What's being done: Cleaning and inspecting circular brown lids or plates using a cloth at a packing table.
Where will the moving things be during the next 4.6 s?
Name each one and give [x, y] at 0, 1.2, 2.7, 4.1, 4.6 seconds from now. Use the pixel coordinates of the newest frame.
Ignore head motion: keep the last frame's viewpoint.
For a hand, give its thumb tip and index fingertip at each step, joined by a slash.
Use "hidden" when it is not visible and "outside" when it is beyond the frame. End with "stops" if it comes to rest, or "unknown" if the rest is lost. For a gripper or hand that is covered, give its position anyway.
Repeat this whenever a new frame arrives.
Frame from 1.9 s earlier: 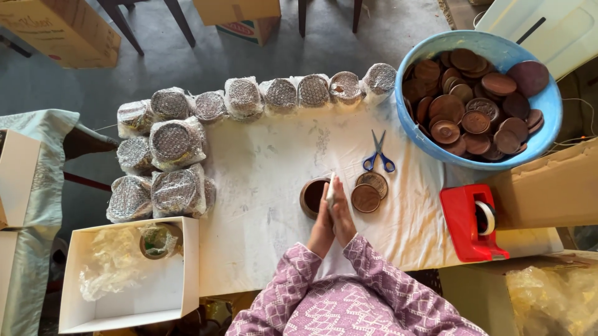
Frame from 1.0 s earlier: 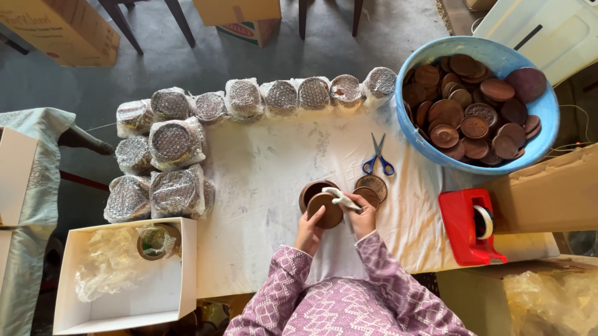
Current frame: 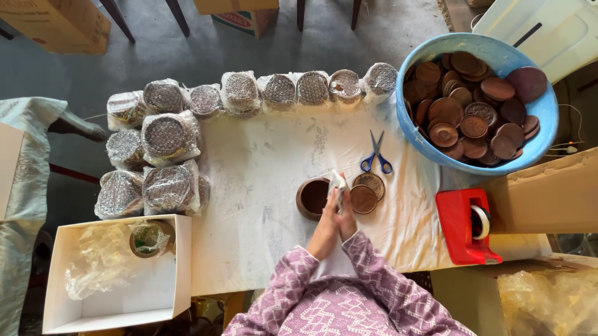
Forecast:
white cloth: [338, 187] [324, 191] [316, 212] [353, 208] [348, 208]
brown wooden coaster: hidden [325, 210] [332, 205] [326, 203] [323, 196]
left hand: [335, 216]/[334, 192] [304, 205]/[326, 198] [295, 205]/[322, 197] [336, 222]/[336, 203] [329, 222]/[332, 209]
right hand: [350, 192]/[342, 178] [324, 211]/[321, 187] [316, 223]/[310, 207] [344, 207]/[347, 204] [341, 205]/[347, 202]

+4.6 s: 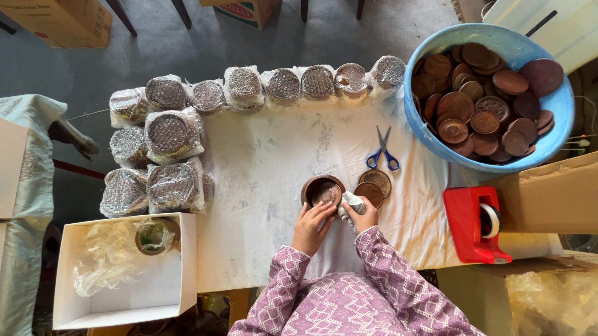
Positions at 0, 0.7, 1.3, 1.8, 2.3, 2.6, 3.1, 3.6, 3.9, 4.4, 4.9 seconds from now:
white cloth: [351, 204] [369, 206] [387, 201] [352, 203] [328, 221] [322, 214] [340, 190] [356, 211] [348, 199] [330, 217] [323, 216]
plain brown wooden coaster: [369, 195] [369, 195] [369, 195] [328, 209] [325, 206] [335, 203] [336, 203] [336, 203] [333, 205] [322, 210] [320, 201]
left hand: [331, 220]/[335, 207] [329, 233]/[329, 200] [329, 234]/[328, 199] [305, 201]/[324, 191] [295, 202]/[324, 195] [297, 198]/[331, 193] [329, 215]/[335, 189] [339, 219]/[311, 186] [329, 205]/[339, 199] [303, 199]/[323, 186] [300, 194]/[319, 179]
right hand: [345, 202]/[350, 198] [362, 213]/[371, 192] [376, 206]/[386, 192] [344, 208]/[345, 201] [330, 226]/[320, 209] [322, 220]/[315, 201] [350, 198]/[341, 183] [352, 201]/[350, 197] [347, 202]/[351, 185] [328, 223]/[324, 205] [321, 227]/[316, 208]

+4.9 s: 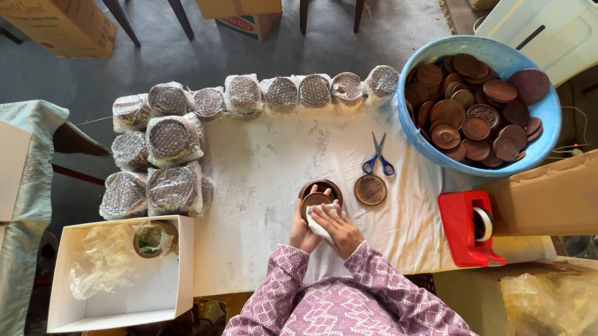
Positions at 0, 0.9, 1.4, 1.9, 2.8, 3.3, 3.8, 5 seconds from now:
white cloth: [320, 220] [327, 202] [332, 195] [347, 217] [334, 197] [353, 208] [372, 213] [339, 198]
plain brown wooden coaster: [317, 206] hidden hidden [323, 211] [341, 220] [350, 225] [328, 205] [318, 200]
carved round wooden lid: [370, 189] [370, 189] [370, 189] [370, 189] [370, 189] [370, 189] [370, 189] [332, 191]
left hand: [298, 199]/[316, 185] [314, 202]/[332, 192] [319, 203]/[320, 185] [332, 212]/[309, 185] [323, 210]/[330, 193] [357, 239]/[348, 208] [341, 218]/[314, 187] [283, 224]/[273, 213]
right hand: [318, 232]/[313, 212] [325, 211]/[328, 188] [333, 204]/[328, 190] [343, 207]/[341, 202] [334, 213]/[334, 185] [361, 209]/[352, 203] [377, 206]/[376, 203] [328, 210]/[341, 173]

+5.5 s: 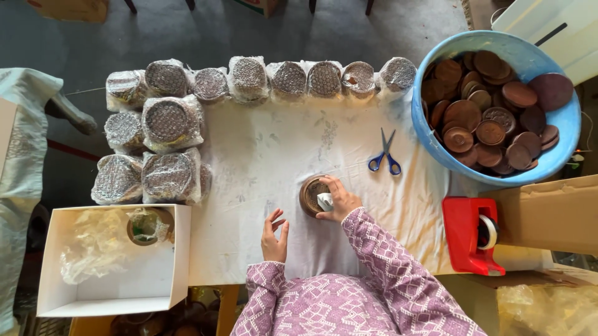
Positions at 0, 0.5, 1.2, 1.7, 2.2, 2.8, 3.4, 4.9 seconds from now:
white cloth: [325, 201] [341, 202] [394, 212] [404, 218] [462, 205] [398, 217] hidden [424, 212]
carved round wooden lid: [320, 194] [333, 192] [386, 202] [393, 212] [398, 209] [431, 184] stops
dark reddish wooden coaster: [520, 93] [520, 93] [520, 93] [520, 93] [520, 93] [520, 93] [489, 94] [381, 192]
large reddish-brown wooden coaster: [462, 116] [462, 116] [462, 116] [462, 116] [462, 116] [462, 116] [462, 116] [509, 92]
left hand: [286, 223]/[277, 210] [287, 224]/[280, 210] [299, 225]/[296, 214] [311, 217]/[312, 213] [362, 214]/[362, 207] [375, 216]/[376, 212] [376, 236]/[367, 218] [370, 186]/[377, 186]
right hand: [319, 218]/[322, 179] [325, 215]/[336, 180] [368, 219]/[387, 197] [372, 229]/[391, 206] [428, 206]/[429, 201] [473, 126]/[482, 115] [494, 98]/[495, 105] [523, 101]/[534, 95]

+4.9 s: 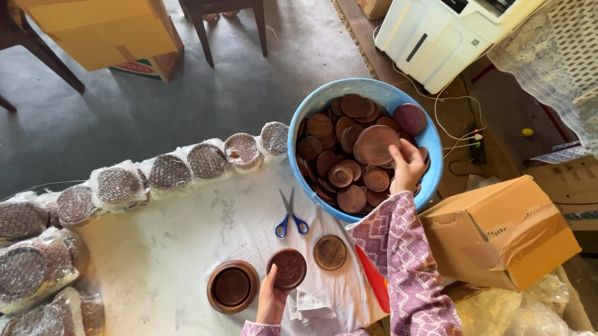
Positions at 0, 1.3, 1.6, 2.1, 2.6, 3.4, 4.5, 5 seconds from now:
dark reddish wooden coaster: [286, 269] [288, 274] [289, 274] [291, 269] [294, 279] hidden hidden hidden
large reddish-brown wooden coaster: [376, 145] [407, 159] stops
light brown rimmed wooden coaster: [377, 179] [356, 180] [345, 180] [299, 249] [297, 271] hidden hidden hidden
olive-brown rimmed wooden coaster: hidden [354, 152] [354, 152] [354, 152] [353, 147] [301, 249] [290, 261] [294, 256]
dark brown rimmed wooden coaster: hidden hidden hidden hidden hidden hidden [315, 227] [295, 267]
left hand: [272, 268]/[283, 262] [274, 271]/[284, 264] [275, 272]/[285, 264] [286, 264]/[289, 253] [288, 284]/[292, 268] [296, 249]/[300, 238] [270, 263]/[284, 253] [293, 261]/[290, 253]
right hand: [393, 147]/[402, 139] [370, 171]/[369, 161] [341, 196]/[344, 169] [318, 229]/[313, 217] [342, 160]/[357, 140] [320, 217]/[315, 212] [335, 218]/[328, 213] [340, 260]/[339, 255]

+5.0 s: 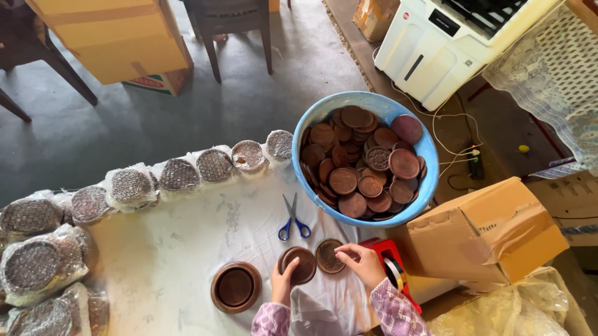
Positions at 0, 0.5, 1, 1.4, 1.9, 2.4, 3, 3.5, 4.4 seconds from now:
white cloth: [309, 313] [309, 313] [309, 313] [309, 313] [286, 289] [227, 307] [215, 306] [215, 316] [216, 301]
dark brown rimmed wooden coaster: [297, 265] [326, 253] [323, 252] [267, 303] [238, 314] [232, 313] [225, 305] [219, 298] [217, 291]
left hand: [295, 259]/[292, 252] [278, 276]/[272, 265] [263, 312]/[266, 305] [248, 292]/[267, 275] [216, 304]/[238, 283] [219, 298]/[244, 281] [200, 293]/[224, 274] [198, 295]/[224, 273] [198, 292]/[220, 270]
right hand: [340, 256]/[338, 252] [326, 269]/[326, 263] [316, 268]/[328, 235] [297, 295]/[303, 268] [291, 295]/[291, 277] outside/[211, 307] [214, 324]/[205, 305] [217, 329]/[204, 322] [207, 325]/[192, 314]

